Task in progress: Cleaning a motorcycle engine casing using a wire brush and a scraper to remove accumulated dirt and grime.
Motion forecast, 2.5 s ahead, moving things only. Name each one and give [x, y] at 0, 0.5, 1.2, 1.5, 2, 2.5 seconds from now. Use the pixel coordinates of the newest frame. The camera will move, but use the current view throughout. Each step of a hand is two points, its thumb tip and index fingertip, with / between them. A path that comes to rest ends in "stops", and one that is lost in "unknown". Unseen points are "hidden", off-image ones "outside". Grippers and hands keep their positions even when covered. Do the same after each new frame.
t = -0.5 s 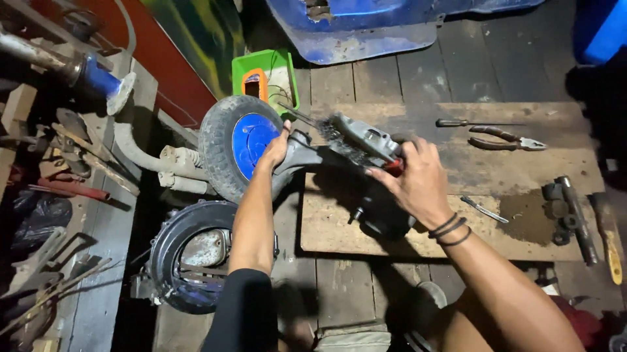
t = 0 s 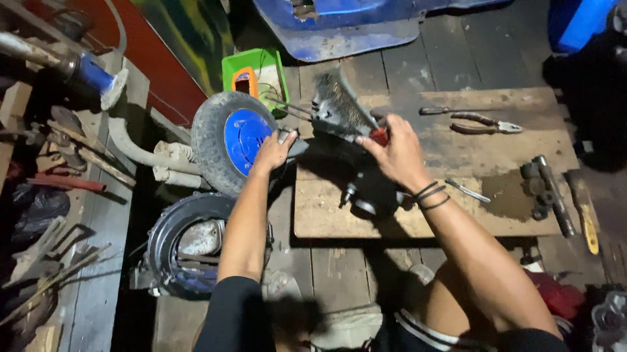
red-handled wire brush: [353, 108] [492, 163] [490, 200] [519, 167] [415, 186] [399, 176]
silver engine casing: [364, 161] [364, 161] [364, 161] [364, 161] [370, 148] [374, 154]
small grey metal housing arm: [290, 146] [286, 148] [272, 164] stops
left hand: [294, 132]/[278, 132] [283, 179]/[281, 171] [352, 147]/[346, 127] [338, 132]/[327, 114] [301, 74]/[294, 69] [352, 75]/[333, 70]
right hand: [361, 143]/[382, 132] [503, 197]/[521, 193] [526, 230]/[542, 232] [538, 219]/[543, 210] [419, 229]/[426, 203] [410, 220]/[413, 198]

